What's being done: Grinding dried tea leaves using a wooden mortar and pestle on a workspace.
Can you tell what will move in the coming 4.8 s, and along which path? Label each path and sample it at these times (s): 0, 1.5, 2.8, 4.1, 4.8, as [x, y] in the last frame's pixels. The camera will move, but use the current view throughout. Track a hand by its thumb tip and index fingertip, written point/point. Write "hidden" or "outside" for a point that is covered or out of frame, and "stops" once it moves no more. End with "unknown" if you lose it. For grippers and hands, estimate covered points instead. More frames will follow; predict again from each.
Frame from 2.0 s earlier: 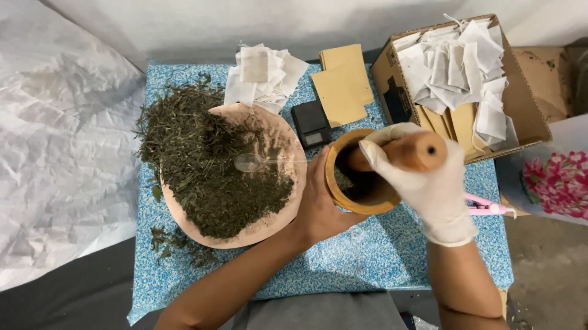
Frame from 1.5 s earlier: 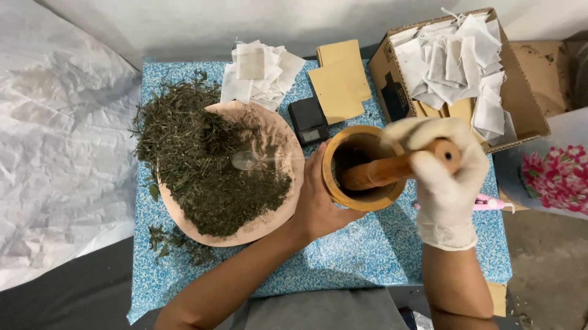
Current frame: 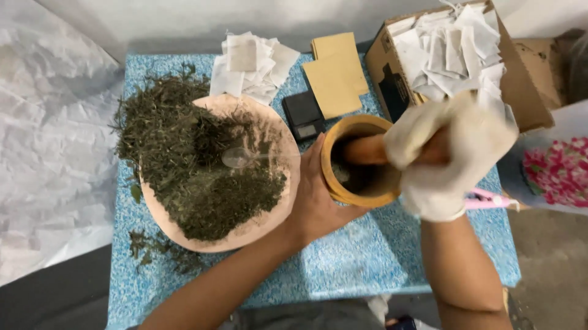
wooden pestle: [401, 149] [412, 161] [407, 166] [400, 169] [420, 150]
right hand: [433, 159]/[422, 157] [375, 156]/[381, 149] [378, 169]/[386, 151] [366, 172]/[376, 150] [387, 149]/[393, 137]

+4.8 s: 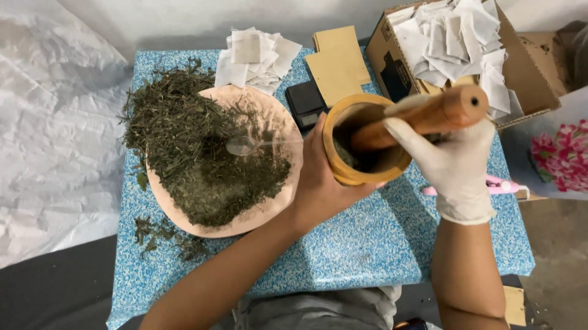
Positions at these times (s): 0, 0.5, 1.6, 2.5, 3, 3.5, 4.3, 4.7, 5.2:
wooden mortar: [367, 140] [368, 141] [374, 141] [376, 149] stops
wooden pestle: [420, 120] [395, 111] [403, 98] [403, 110] [417, 120] [420, 113] [417, 122] [399, 97] [417, 90]
left hand: [380, 184]/[325, 118] [382, 184]/[326, 112] [389, 185]/[331, 103] [387, 193]/[330, 116] [387, 194]/[328, 119] [386, 194]/[329, 120] stops
right hand: [388, 121]/[392, 109] [363, 120]/[389, 118] [379, 101]/[385, 108] [371, 115]/[381, 116] [381, 130]/[386, 120] [382, 126]/[389, 113] [390, 137]/[393, 124] [375, 127]/[390, 87] [395, 98]/[461, 21]

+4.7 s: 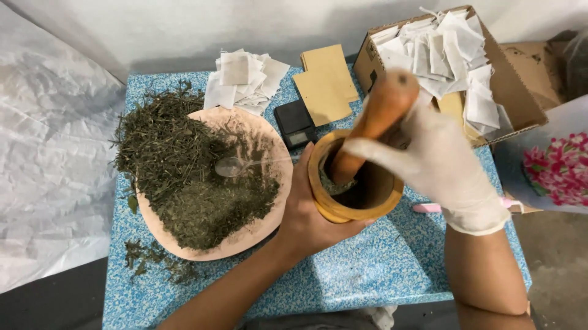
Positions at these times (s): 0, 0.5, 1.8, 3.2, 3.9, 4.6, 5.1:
wooden pestle: [375, 124] [387, 121] [397, 148] [389, 150] [398, 154] [383, 155] [379, 181]
left hand: [369, 221]/[308, 147] [368, 220]/[309, 145] [365, 219]/[304, 147] [367, 222]/[306, 148] [365, 223]/[307, 150] [364, 226]/[311, 159] [364, 227]/[311, 157]
right hand: [351, 154]/[367, 113] [367, 128]/[424, 56] [380, 143]/[414, 106] [366, 148]/[393, 107] [387, 145]/[414, 111] [368, 159]/[387, 109] [350, 192]/[349, 176]

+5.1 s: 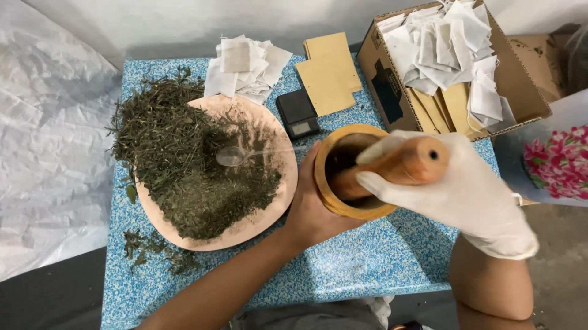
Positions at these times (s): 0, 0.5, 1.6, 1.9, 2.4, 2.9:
wooden mortar: [360, 172] [364, 166] [361, 143] stops
wooden pestle: [391, 170] [404, 154] [408, 150] [398, 149] [413, 129] [394, 128]
left hand: [370, 217]/[319, 146] [373, 209]/[320, 140] [377, 184]/[319, 133] stops
right hand: [361, 180]/[360, 164] [367, 170]/[372, 152] [378, 169]/[375, 138] [369, 163]/[365, 144] [382, 137]/[386, 126] [368, 133]/[369, 121]

